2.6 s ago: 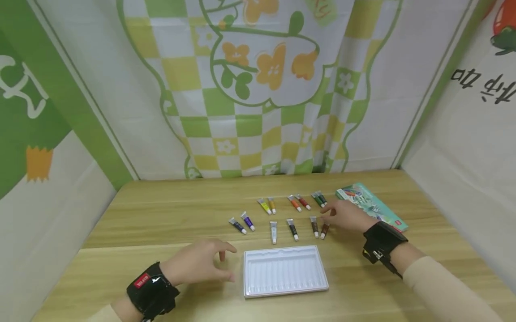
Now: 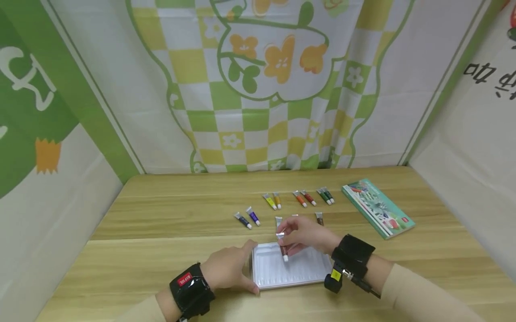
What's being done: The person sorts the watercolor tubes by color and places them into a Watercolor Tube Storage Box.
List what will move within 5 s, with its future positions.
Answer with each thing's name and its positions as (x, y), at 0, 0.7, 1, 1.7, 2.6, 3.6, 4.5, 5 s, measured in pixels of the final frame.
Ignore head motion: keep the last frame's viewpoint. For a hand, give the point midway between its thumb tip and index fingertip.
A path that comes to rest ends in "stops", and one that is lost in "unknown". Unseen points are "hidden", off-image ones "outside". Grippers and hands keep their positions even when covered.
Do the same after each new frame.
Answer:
reddish-brown paint tube: (283, 248) (265, 262) (263, 265) stops
right hand: (271, 236) (255, 249) (253, 255) (253, 265) (254, 268) (281, 238) (309, 214) (308, 217)

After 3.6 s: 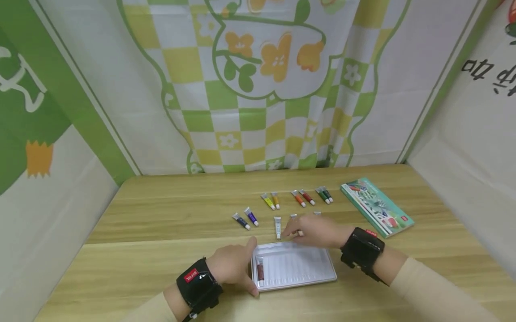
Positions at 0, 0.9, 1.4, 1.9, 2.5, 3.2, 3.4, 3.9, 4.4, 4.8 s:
dark brown paint tube: (318, 214) (320, 221) (322, 221) (317, 220) (302, 228) (275, 256) (270, 263) (266, 266) stops
right hand: (280, 239) (307, 214) (307, 217) (303, 213) (288, 220) (263, 244) (259, 250) (258, 259) (259, 264) (258, 267)

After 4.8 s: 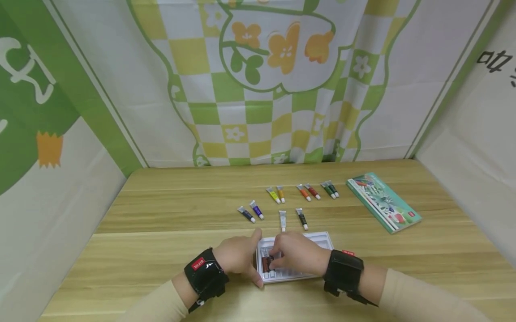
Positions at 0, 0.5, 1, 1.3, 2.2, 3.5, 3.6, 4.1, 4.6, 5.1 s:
dark green paint tube: (333, 189) (333, 189) (333, 189) (333, 189) (333, 191) (337, 188) (338, 189) (329, 194) (318, 209) (300, 232)
right hand: (263, 260) (264, 263) (264, 260) (271, 242) (319, 181) (324, 179) (325, 178) (317, 185) (305, 198) (289, 219)

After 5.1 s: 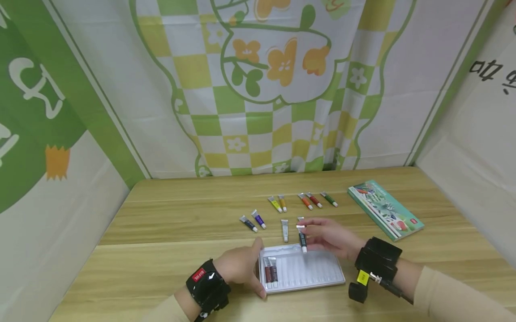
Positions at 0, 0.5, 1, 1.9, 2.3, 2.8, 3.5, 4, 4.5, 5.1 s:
dark green paint tube: (302, 239) (289, 256) (281, 269) stops
right hand: (291, 226) (279, 240) (271, 253) (271, 268) (270, 271) (275, 261) (293, 223) (314, 196) (320, 196) (320, 197)

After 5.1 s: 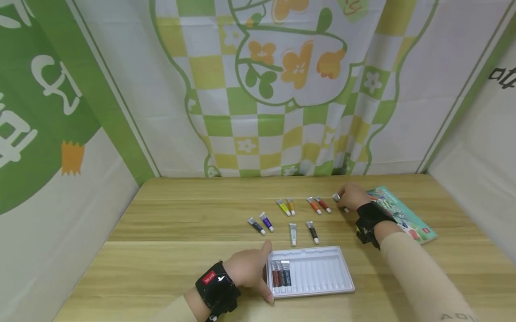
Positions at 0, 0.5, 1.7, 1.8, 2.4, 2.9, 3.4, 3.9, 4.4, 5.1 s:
green paint tube: (341, 203) (345, 204) (330, 224) (328, 226) (315, 247) (306, 264) (296, 272) stops
right hand: (329, 201) (332, 201) (318, 215) (317, 217) (307, 236) (298, 248) (289, 255) (286, 262) (284, 270) (285, 272)

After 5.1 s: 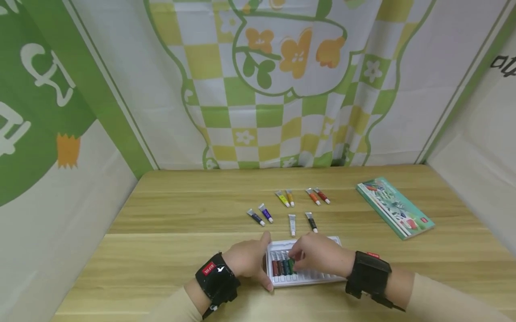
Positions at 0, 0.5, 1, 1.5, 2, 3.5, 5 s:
red paint tube: (322, 196) (322, 196) (322, 196) (322, 196) (325, 196) (321, 218) (299, 263)
right hand: (284, 263) (287, 254) (298, 209) (308, 187) (311, 189) (308, 207) (288, 253)

